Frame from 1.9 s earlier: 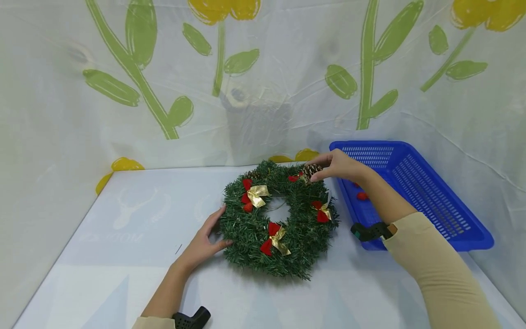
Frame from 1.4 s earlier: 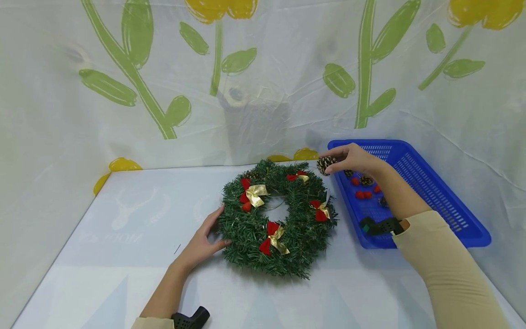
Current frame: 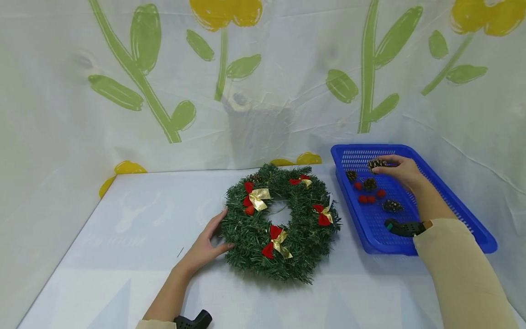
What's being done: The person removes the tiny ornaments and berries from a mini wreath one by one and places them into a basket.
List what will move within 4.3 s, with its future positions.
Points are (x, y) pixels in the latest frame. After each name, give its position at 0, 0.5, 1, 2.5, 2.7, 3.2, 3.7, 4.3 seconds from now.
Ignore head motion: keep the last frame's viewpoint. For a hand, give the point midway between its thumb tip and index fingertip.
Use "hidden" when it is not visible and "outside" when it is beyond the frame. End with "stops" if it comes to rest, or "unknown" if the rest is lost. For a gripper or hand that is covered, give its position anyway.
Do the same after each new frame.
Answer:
large white-tipped pine cone: (377, 165) (392, 168) (398, 179) (393, 192) stops
right hand: (375, 164) (392, 165) (399, 177) (393, 182) (390, 177) (380, 168) (366, 161) (342, 159)

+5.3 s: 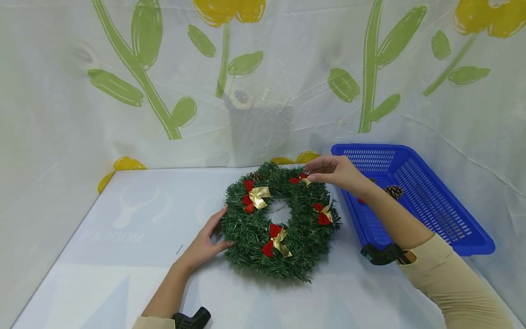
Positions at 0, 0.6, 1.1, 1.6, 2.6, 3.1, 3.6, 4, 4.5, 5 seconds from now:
right hand: (307, 173) (286, 180) (268, 189) (254, 194) (245, 206) (243, 210) (243, 210) (244, 207) (251, 209) (253, 208)

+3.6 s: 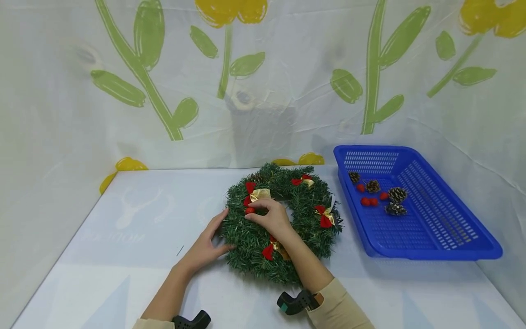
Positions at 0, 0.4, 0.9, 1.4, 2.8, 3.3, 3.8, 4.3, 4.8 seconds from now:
small red berry: (250, 210) (251, 206) (257, 208) (259, 207) (319, 193) (346, 182) (367, 165) (375, 167) (382, 163)
right hand: (244, 211) (245, 208) (252, 210) (254, 209) (316, 195) (343, 184) (365, 169) (373, 169) (378, 166)

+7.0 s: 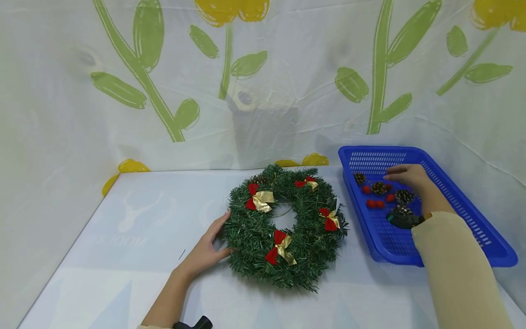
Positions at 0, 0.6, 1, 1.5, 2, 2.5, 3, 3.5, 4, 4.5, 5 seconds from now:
right hand: (385, 174) (371, 162) (362, 158) (347, 156) (341, 150) (320, 150) (290, 160) (270, 167) (255, 174) (254, 180) (254, 184)

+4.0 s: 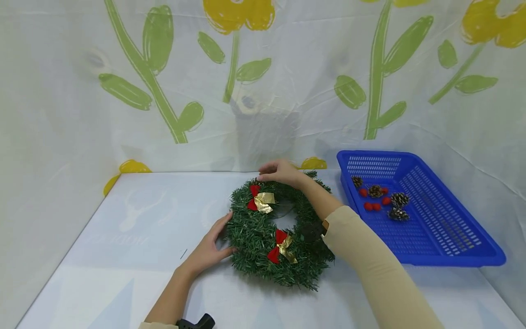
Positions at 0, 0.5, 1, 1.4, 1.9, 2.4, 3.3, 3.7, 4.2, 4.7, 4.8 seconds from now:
small brown pine cone: (259, 182) (261, 180) (264, 180) (265, 179) (266, 177) (267, 175) (271, 171) (275, 172) (283, 172) (295, 173) (299, 172)
right hand: (257, 175) (256, 181) (255, 185) (256, 184) (257, 180) (259, 176) (266, 173) (271, 174) (281, 175) (293, 175) (296, 174)

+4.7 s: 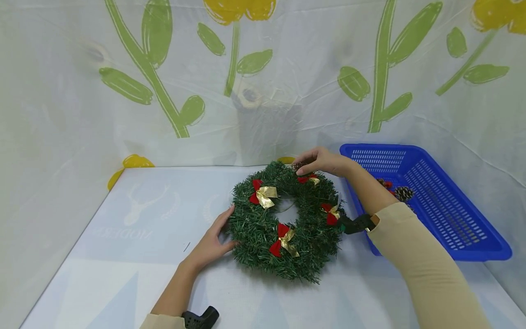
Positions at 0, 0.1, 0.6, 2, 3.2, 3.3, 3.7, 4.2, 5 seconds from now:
small brown pine cone: (297, 167) (301, 167) (316, 168) (356, 173) (376, 191) (377, 193) (377, 198) (376, 202) (374, 205)
right hand: (294, 169) (297, 169) (312, 170) (353, 177) (375, 193) (375, 195) (375, 200) (374, 204) (372, 208)

